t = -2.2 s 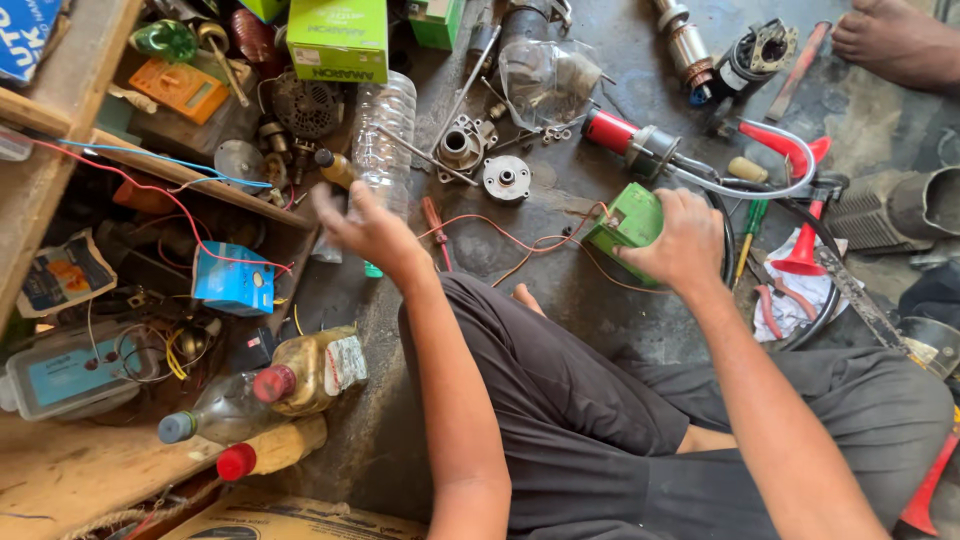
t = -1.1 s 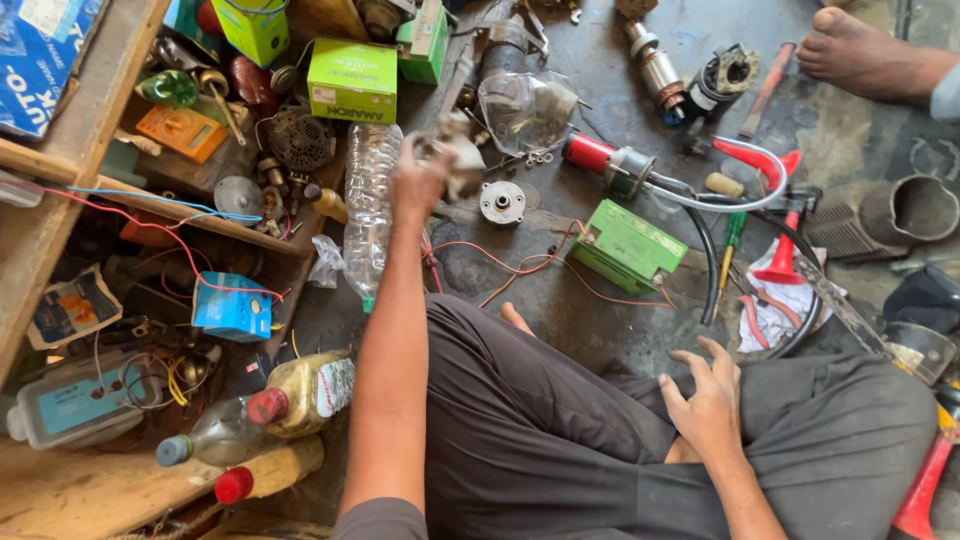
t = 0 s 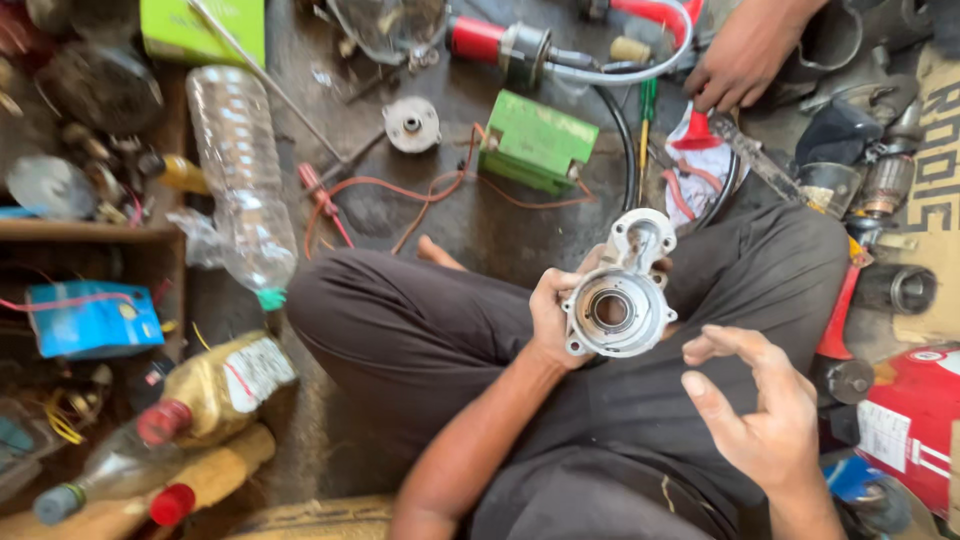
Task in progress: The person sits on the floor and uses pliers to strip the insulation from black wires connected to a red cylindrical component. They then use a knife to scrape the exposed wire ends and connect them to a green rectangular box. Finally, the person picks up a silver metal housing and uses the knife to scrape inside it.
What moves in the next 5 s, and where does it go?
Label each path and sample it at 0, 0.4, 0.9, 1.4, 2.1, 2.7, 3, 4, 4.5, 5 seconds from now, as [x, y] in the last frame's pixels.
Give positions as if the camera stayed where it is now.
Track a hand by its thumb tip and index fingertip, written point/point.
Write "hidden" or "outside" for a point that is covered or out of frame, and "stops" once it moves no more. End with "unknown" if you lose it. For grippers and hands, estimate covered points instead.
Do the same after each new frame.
silver metal housing: [619, 297] [630, 298] [782, 338] [755, 372] [742, 366] [627, 316] [570, 245] [583, 249] [586, 258] [581, 259]
long yellow hacksaw-blade knife: [789, 187] [789, 187] [789, 187] [789, 187] [789, 187] [789, 187] [757, 236] [791, 286] [819, 329] [804, 333]
left hand: [571, 271]/[639, 240] [577, 259]/[670, 255] [865, 282]/[909, 264] [802, 258]/[838, 258] [763, 246]/[801, 250] [588, 224]/[668, 231] [520, 200]/[574, 205] [534, 223]/[581, 206] [546, 241]/[585, 210] [540, 245]/[582, 215]
right hand: [688, 374]/[713, 328] [651, 380]/[646, 340] [823, 367]/[780, 325] [800, 366]/[755, 331] [779, 345]/[740, 325] [633, 328]/[604, 328] [695, 259]/[695, 241] [803, 255]/[813, 236] [639, 306]/[642, 299] [636, 316]/[632, 297]

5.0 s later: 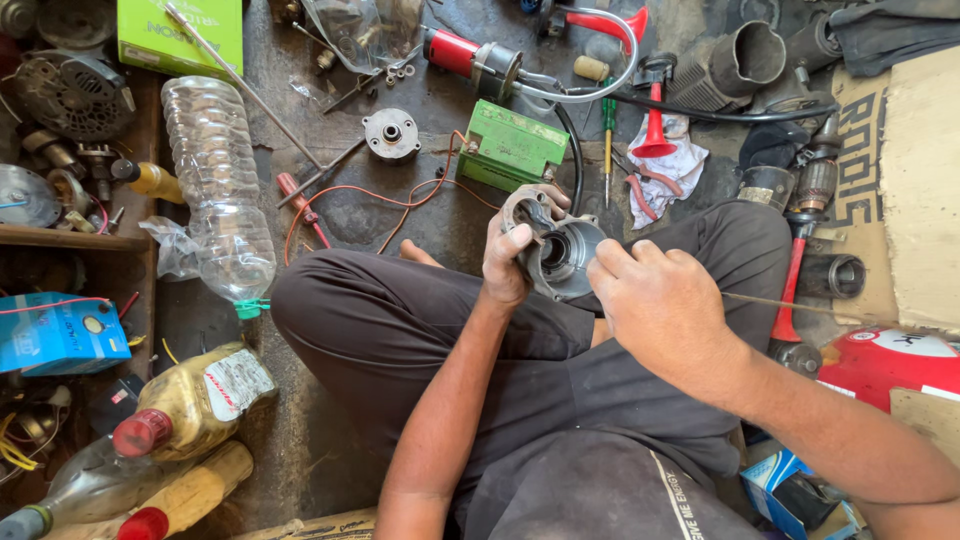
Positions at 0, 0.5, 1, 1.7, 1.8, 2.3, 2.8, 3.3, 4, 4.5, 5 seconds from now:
silver metal housing: [557, 247] [554, 246] [553, 244] [558, 251] [560, 252] [571, 255] [551, 251] [543, 254] [395, 224] [486, 214] [546, 235]
long yellow hacksaw-blade knife: [758, 300] [750, 298] [742, 302] [750, 285] [750, 281] [737, 275] [756, 302] [779, 311] [684, 257] [733, 261] [815, 299]
left hand: [520, 233]/[554, 206] [512, 235]/[547, 208] [514, 239]/[544, 210] [517, 244]/[547, 220] [520, 244]/[549, 221] [535, 250]/[556, 226] [497, 232]/[539, 216] [489, 227]/[536, 217] [328, 223]/[374, 180] [450, 192]/[457, 192] [519, 230]/[518, 209]
right hand: [611, 297]/[607, 279] [605, 297]/[603, 281] [591, 297]/[593, 292] [593, 279]/[601, 278] [594, 272]/[602, 274] [588, 269]/[604, 269] [605, 268]/[609, 267] [672, 266]/[672, 262] [585, 230]/[598, 231] [640, 221]/[645, 216] [706, 252]/[698, 236]

